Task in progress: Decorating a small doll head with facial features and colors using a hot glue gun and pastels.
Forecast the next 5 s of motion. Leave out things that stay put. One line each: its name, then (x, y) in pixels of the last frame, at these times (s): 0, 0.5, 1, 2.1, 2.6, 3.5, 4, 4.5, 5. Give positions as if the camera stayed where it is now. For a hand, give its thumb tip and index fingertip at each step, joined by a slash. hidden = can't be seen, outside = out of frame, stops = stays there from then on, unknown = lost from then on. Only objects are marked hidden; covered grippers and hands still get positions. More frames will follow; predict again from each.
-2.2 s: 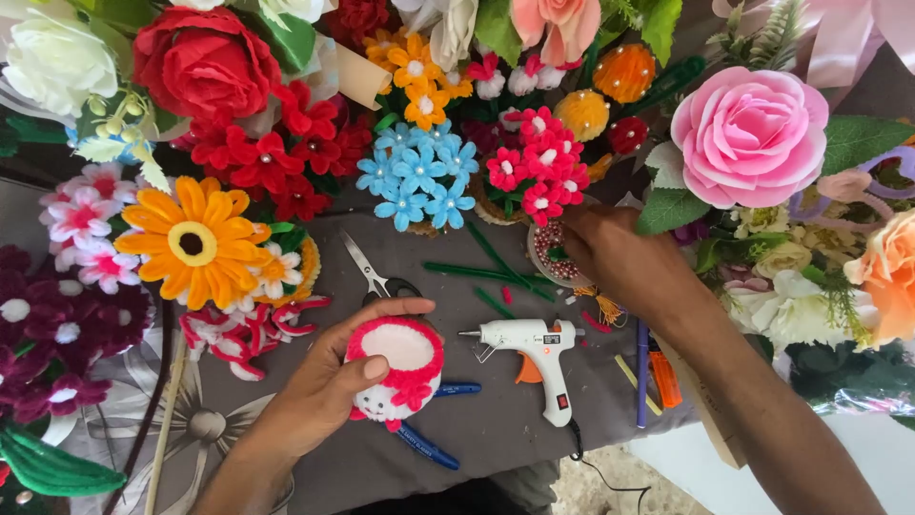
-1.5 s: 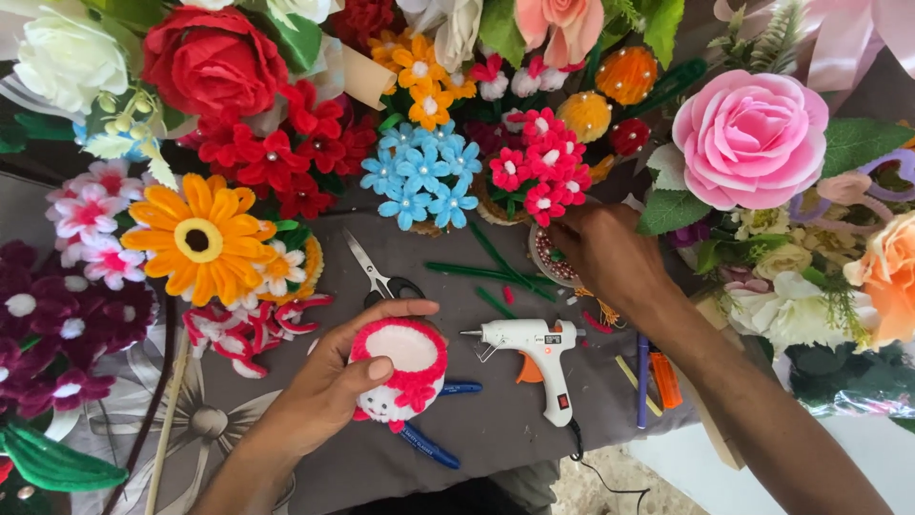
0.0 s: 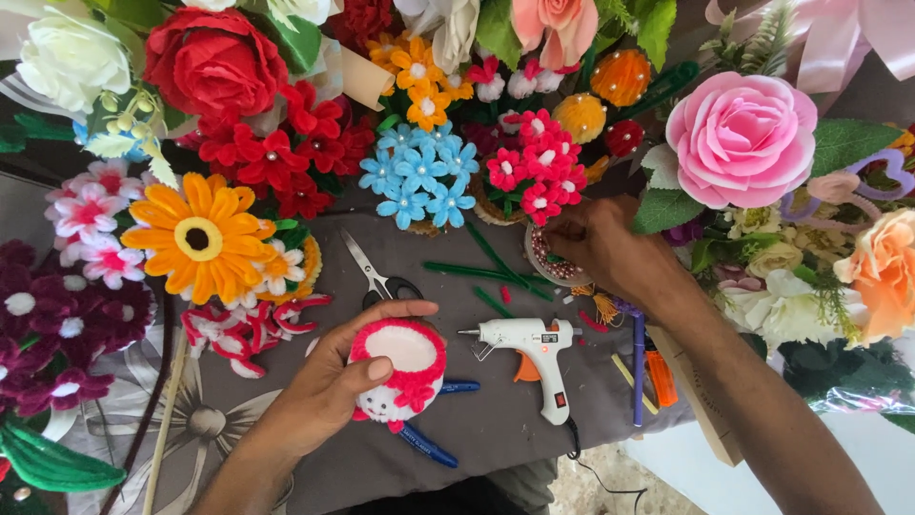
white and pink pipe-cleaner doll head: (397, 369) (398, 369) (399, 370) (372, 359) (354, 355) (360, 357) stops
left hand: (391, 354)/(430, 312) (394, 355)/(429, 313) (393, 357)/(431, 314) (353, 341)/(402, 290) (328, 335)/(380, 281) (341, 333)/(388, 287) (347, 336)/(393, 292) stops
right hand: (551, 235)/(575, 252) (554, 243)/(554, 253) (543, 237)/(547, 237) (497, 351)/(497, 340) (424, 369)/(448, 368) (556, 269)/(553, 265) (573, 246)/(556, 236) (576, 234)/(559, 222) (554, 244)/(558, 236)

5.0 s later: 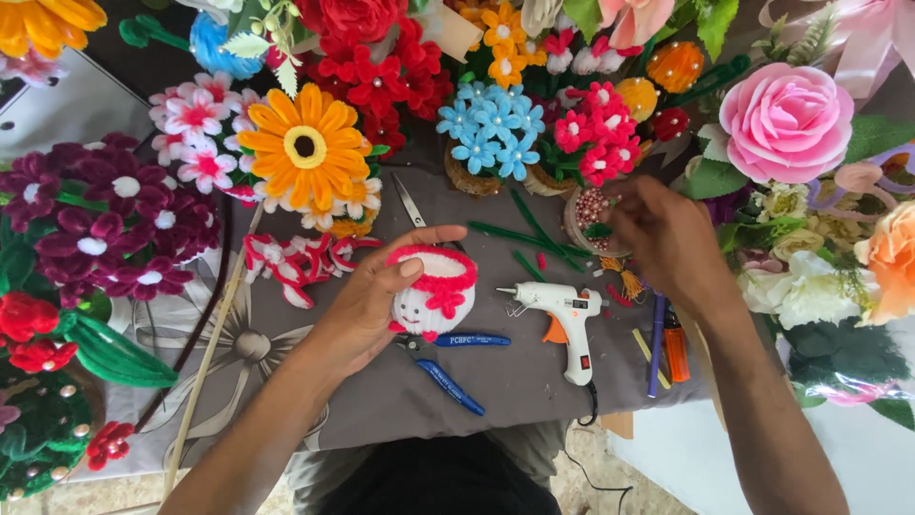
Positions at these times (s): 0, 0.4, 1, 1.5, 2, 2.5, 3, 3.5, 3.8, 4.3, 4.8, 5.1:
white and pink pipe-cleaner doll head: (432, 290) (423, 283) (418, 280) (425, 280) (432, 279) (457, 274) (471, 256) stops
white hot glue gun: (566, 309) (566, 309) (566, 309) (566, 309) (569, 315) (639, 370) (662, 336) (603, 337) (593, 337) (587, 335) stops
left hand: (426, 262)/(458, 236) (408, 255)/(447, 225) (402, 250)/(443, 223) (412, 252)/(451, 225) (418, 245)/(455, 226) (450, 246)/(480, 212) (463, 233)/(482, 191) stops
right hand: (604, 214)/(606, 209) (480, 321)/(483, 316) (448, 326)/(449, 314) (571, 356)/(603, 346) (568, 365)/(583, 355) (618, 396)/(608, 386) (627, 366)/(648, 310) (591, 357)/(580, 314) (580, 361)/(579, 328) (576, 369)/(601, 322) (570, 362)/(584, 337) (566, 354)/(562, 352)

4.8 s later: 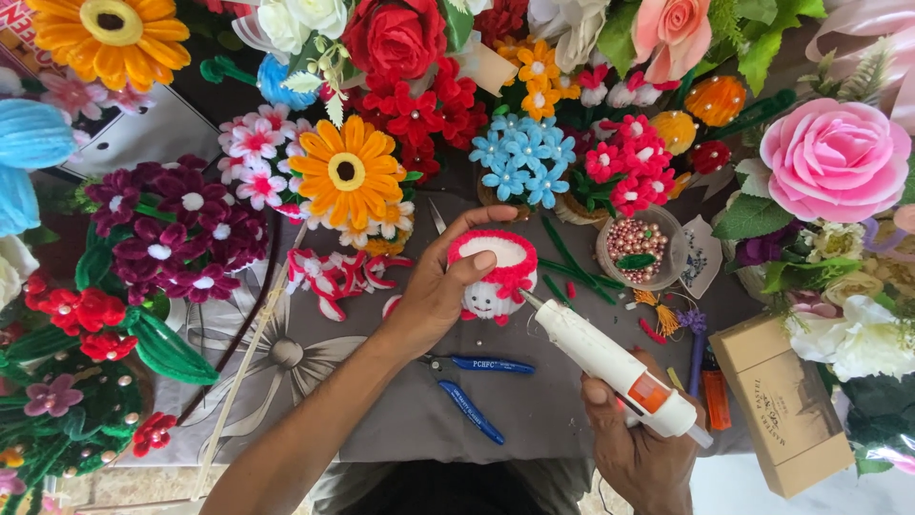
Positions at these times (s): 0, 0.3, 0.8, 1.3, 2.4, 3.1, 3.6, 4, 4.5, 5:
right hand: (596, 395)/(613, 370) (592, 386)/(588, 384) (592, 388)/(620, 360) (589, 385)/(606, 378) (592, 386)/(611, 378) (595, 393)/(610, 370) (596, 395)/(615, 365) (595, 391)/(595, 380) (597, 395)/(605, 376) (601, 398)/(627, 358)

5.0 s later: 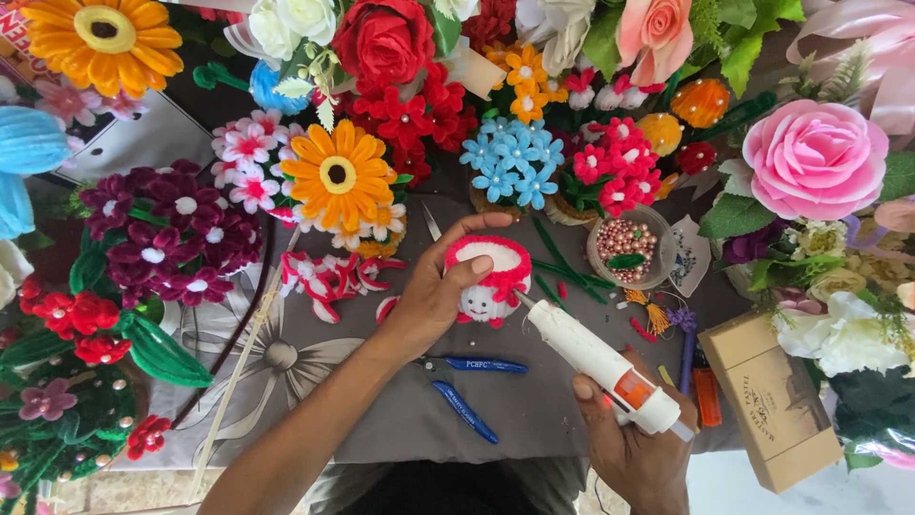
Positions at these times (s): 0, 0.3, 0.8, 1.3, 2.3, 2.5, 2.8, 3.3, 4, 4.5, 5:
white hot glue gun: (602, 366) (615, 373) (653, 369) (623, 363) (634, 354) (631, 358) (621, 365) (736, 384) (613, 351) (600, 347) (578, 345)
left hand: (489, 259)/(504, 225) (489, 259)/(504, 224) (481, 253)/(505, 226) (485, 255)/(511, 231) (497, 261)/(519, 245) (497, 262)/(520, 245) (498, 262)/(518, 245) (496, 258)/(513, 241) (469, 252)/(493, 227) stops
right hand: (593, 396)/(619, 356) (604, 402)/(617, 363) (652, 382)/(605, 382) (619, 377)/(592, 371) (633, 370)/(609, 357) (628, 373)/(605, 377) (616, 378)/(597, 391) (789, 396)/(687, 386) (585, 359)/(588, 396) (594, 350)/(659, 403) (484, 354)/(488, 348)

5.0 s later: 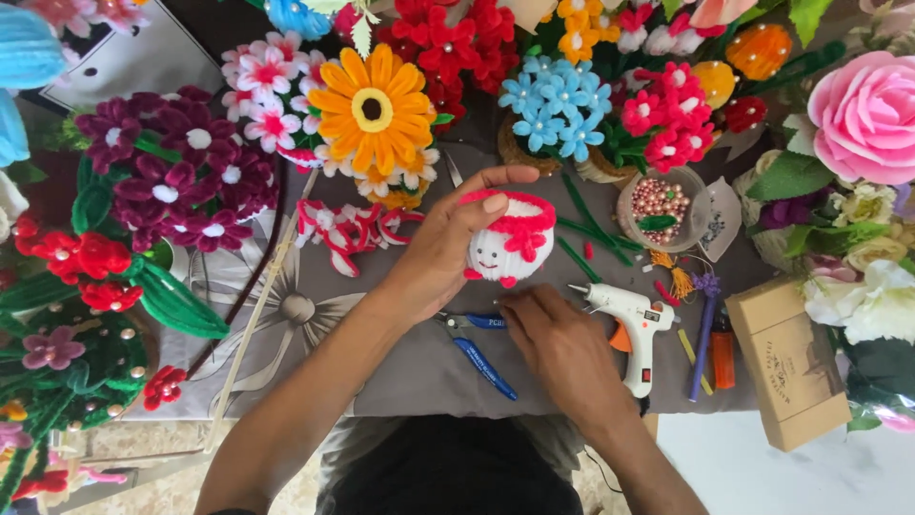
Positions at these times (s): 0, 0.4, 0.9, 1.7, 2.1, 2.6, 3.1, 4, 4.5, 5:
white and pink pipe-cleaner doll head: (510, 236) (506, 234) (509, 239) (514, 244) (523, 250) stops
small pearl bead: (496, 302) (527, 313) (587, 334) (646, 333) (577, 285) (557, 280) (554, 276) stops
left hand: (508, 201)/(528, 182) (502, 192)/(525, 178) (505, 202)/(533, 184) (513, 211)/(535, 190) (531, 225)/(545, 196) (533, 235)/(548, 196) (536, 237)/(550, 198) (533, 227)/(546, 197) (539, 229)/(553, 204) (537, 228)/(550, 204)
right hand: (506, 313)/(509, 306) (500, 311)/(496, 302) (581, 336)/(584, 322) (649, 333)/(636, 330) (577, 294)/(594, 284) (559, 294)/(576, 278) (553, 290)/(572, 272) (579, 286)/(593, 271) (563, 281)/(573, 269) (558, 277)/(564, 265)

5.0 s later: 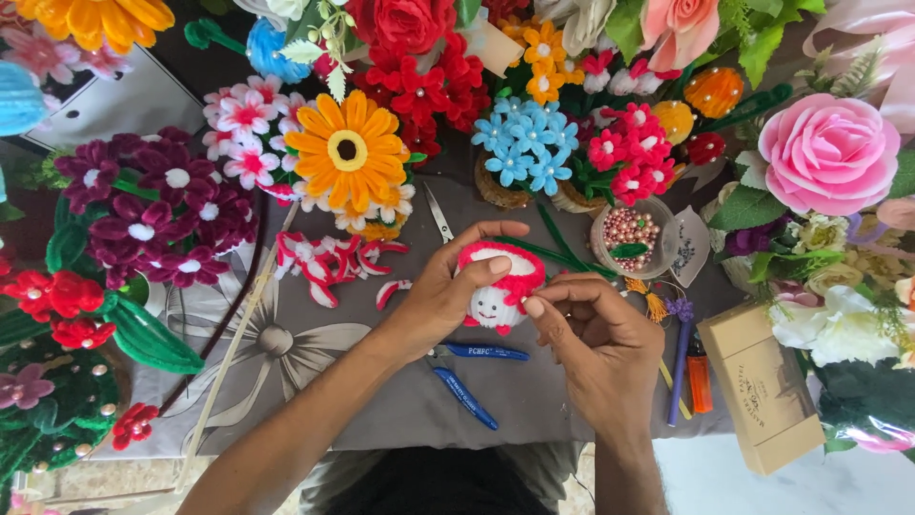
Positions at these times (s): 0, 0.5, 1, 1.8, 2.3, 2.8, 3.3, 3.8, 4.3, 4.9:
right hand: (530, 308)/(536, 296) (530, 305)/(534, 295) (546, 295)/(540, 299) (529, 298)/(547, 308) (528, 301)/(546, 310) (533, 300)/(550, 309) (529, 303)/(548, 309) (528, 304)/(547, 311) (571, 293)/(572, 291) (544, 320)/(542, 293)

